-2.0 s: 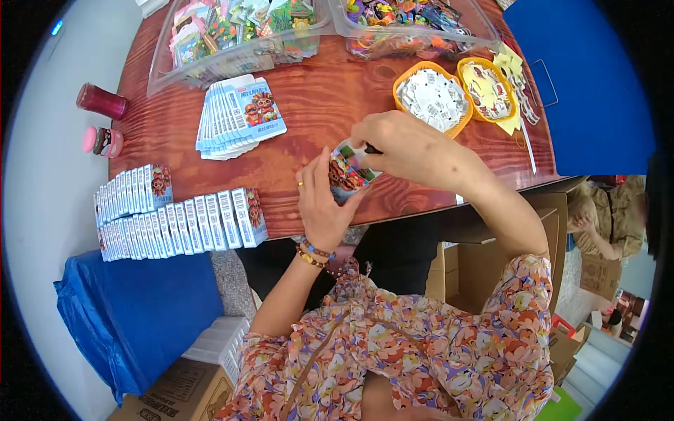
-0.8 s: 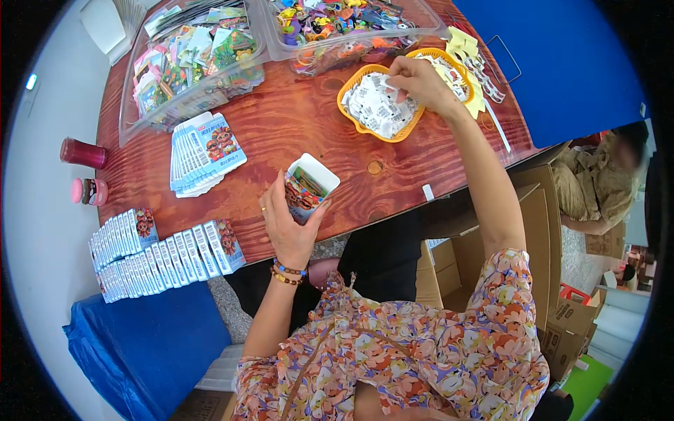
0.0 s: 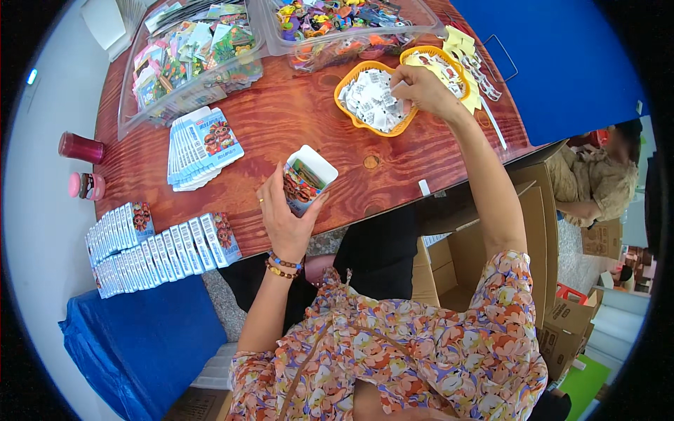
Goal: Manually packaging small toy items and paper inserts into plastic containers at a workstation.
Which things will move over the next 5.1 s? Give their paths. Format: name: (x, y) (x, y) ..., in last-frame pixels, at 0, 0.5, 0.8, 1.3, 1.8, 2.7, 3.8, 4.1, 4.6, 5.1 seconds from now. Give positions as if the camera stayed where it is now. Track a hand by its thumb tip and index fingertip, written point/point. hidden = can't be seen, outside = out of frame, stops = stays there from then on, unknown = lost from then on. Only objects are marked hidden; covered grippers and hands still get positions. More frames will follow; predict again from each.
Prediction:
blue cartoon carton: (305, 181) (332, 164) (338, 165) (321, 183) (322, 183) (324, 180) (325, 197) (322, 203) (328, 213) (324, 212)
small white sachet: (399, 88) (366, 126) hidden hidden hidden hidden hidden hidden hidden hidden
left hand: (318, 196)/(281, 163) (340, 184)/(305, 148) (348, 182)/(311, 146) (340, 200)/(299, 165) (339, 199)/(299, 166) (342, 193)/(296, 163) (316, 216)/(297, 197) (311, 222)/(304, 204) (311, 222)/(309, 202) (315, 221)/(295, 200)
right hand: (395, 95)/(394, 90) (369, 130)/(362, 121) (355, 148)/(340, 132) (429, 75)/(430, 71) (442, 69)/(446, 74) (336, 168)/(335, 158) (348, 196)/(341, 174) (347, 205)/(340, 187) (344, 210)/(341, 203) (340, 202)/(327, 192)

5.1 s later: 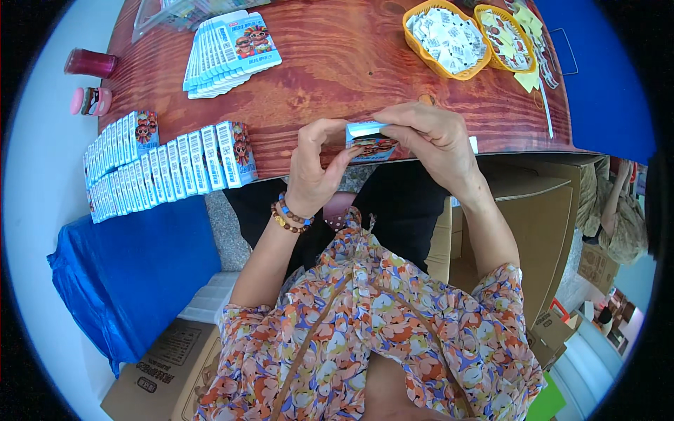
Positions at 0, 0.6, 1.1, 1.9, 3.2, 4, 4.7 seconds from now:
blue cartoon carton: (369, 142) (367, 138) (369, 138) (367, 134) (159, 121) (152, 122) (152, 122)
blue cartoon carton: (253, 43) (253, 43) (253, 43) (253, 43) (273, 63) (320, 110) (350, 102)
left hand: (353, 151)/(336, 122) (357, 147)/(345, 109) (358, 147)/(349, 108) (350, 135)/(355, 109) (152, 111)/(150, 95) (322, 145)/(288, 94) (360, 134)/(312, 84)
right hand: (391, 134)/(379, 119) (394, 136)/(377, 118) (395, 136)/(376, 120) (393, 125)/(384, 105) (310, 90)/(297, 61) (327, 97)/(336, 75) (396, 101)/(401, 91)

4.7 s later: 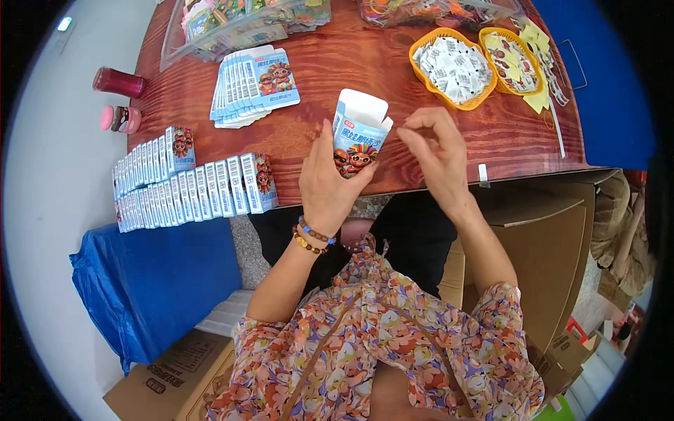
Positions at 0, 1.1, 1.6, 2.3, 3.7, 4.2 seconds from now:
blue cartoon carton: (359, 137) (388, 179) (393, 209) (394, 218) (397, 200) (375, 154)
left hand: (371, 166)/(325, 120) (381, 193)/(360, 142) (383, 215)/(381, 172) (383, 221)/(373, 172) (381, 198)/(374, 157) (380, 176)/(350, 124)
right hand: (402, 134)/(407, 125) (409, 176)/(406, 150) (416, 197)/(409, 175) (409, 185)/(396, 178) (413, 176)/(404, 163) (390, 149)/(378, 143)

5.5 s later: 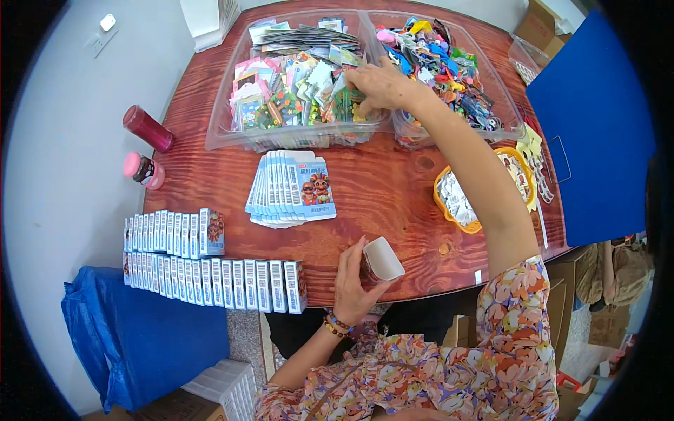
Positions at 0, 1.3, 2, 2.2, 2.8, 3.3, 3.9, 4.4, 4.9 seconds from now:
blue cartoon carton: (379, 263) (371, 249) (380, 244) (384, 249) (383, 242) (380, 242) (381, 241) (382, 241) (391, 243)
green illustrated card packet: (349, 102) (393, 219) (379, 242) (382, 247) (382, 240) (381, 240) (381, 239) (382, 237) (391, 238)
purple plastic toy: hidden hidden hidden hidden (400, 109) (400, 109) (409, 100) (439, 108) (428, 240)
left hand: (391, 277)/(362, 237) (385, 262)/(353, 229) (387, 261)/(362, 225) (393, 266)/(366, 230) (393, 260)/(366, 223) (392, 259)/(364, 221) (392, 260)/(366, 222) (394, 257)/(368, 219) (398, 261)/(372, 221)
right hand: (361, 110)/(358, 90) (409, 206)/(410, 204) (438, 167)/(435, 155) (438, 107)/(435, 101) (427, 111)/(426, 104) (404, 85)/(407, 84) (411, 93)/(412, 92) (446, 102)/(446, 108) (440, 231)/(439, 233)

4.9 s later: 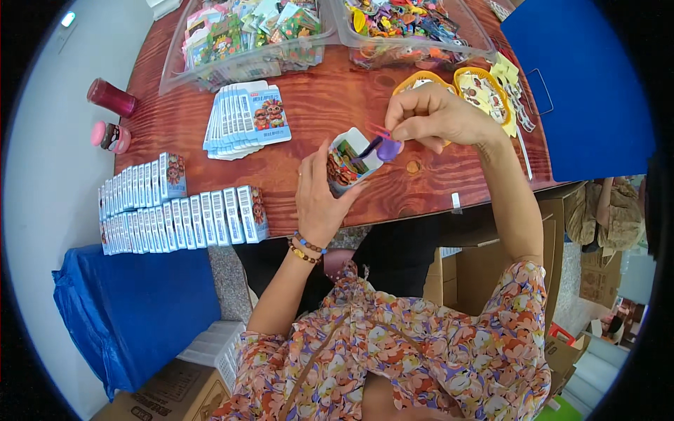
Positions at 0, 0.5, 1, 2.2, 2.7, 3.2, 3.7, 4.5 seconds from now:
blue cartoon carton: (351, 162) (356, 164) (358, 169) (376, 164) (362, 171) (361, 167) (357, 167) (374, 186)
green illustrated card packet: (351, 157) (350, 152) (360, 165) (381, 157) (363, 167) (362, 163) (359, 162) (372, 177)
purple plastic toy: (383, 146) (364, 156) hidden hidden hidden hidden hidden hidden
left hand: (362, 183)/(327, 139) (366, 184)/(334, 142) (371, 190)/(338, 150) (386, 184)/(358, 141) (374, 190)/(343, 149) (371, 189)/(342, 151) (374, 184)/(337, 150) (359, 197)/(350, 177)
right hand: (394, 133)/(395, 137) (385, 158)/(389, 156) (400, 4)/(399, 6) (388, 145)/(391, 139) (474, 89)/(476, 84) (479, 94)/(476, 98) (383, 167)/(389, 160) (389, 194)/(388, 172)

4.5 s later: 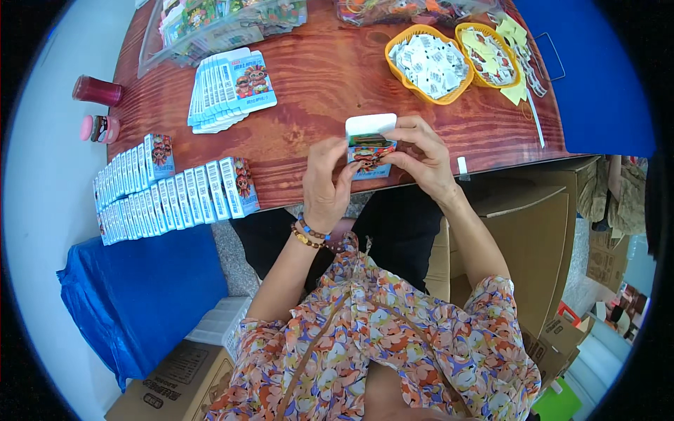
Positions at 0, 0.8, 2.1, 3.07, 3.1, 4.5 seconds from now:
blue cartoon carton: (370, 148) (372, 162) (366, 162) (368, 169) (365, 169) (167, 154)
blue cartoon carton: (252, 82) (252, 82) (252, 82) (252, 82) (252, 82) (314, 142)
green illustrated card packet: (368, 139) (375, 156) hidden hidden hidden hidden
left hand: (355, 162)/(342, 139) (352, 173)/(359, 153) (355, 167)/(362, 135) (371, 173)/(368, 142) (362, 168)/(358, 137) (298, 148)/(265, 111)
right hand: (388, 158)/(385, 133) (394, 151)/(386, 140) (391, 160)/(379, 138) (403, 152)/(395, 141) (401, 150)/(392, 137) (359, 164)/(337, 139)

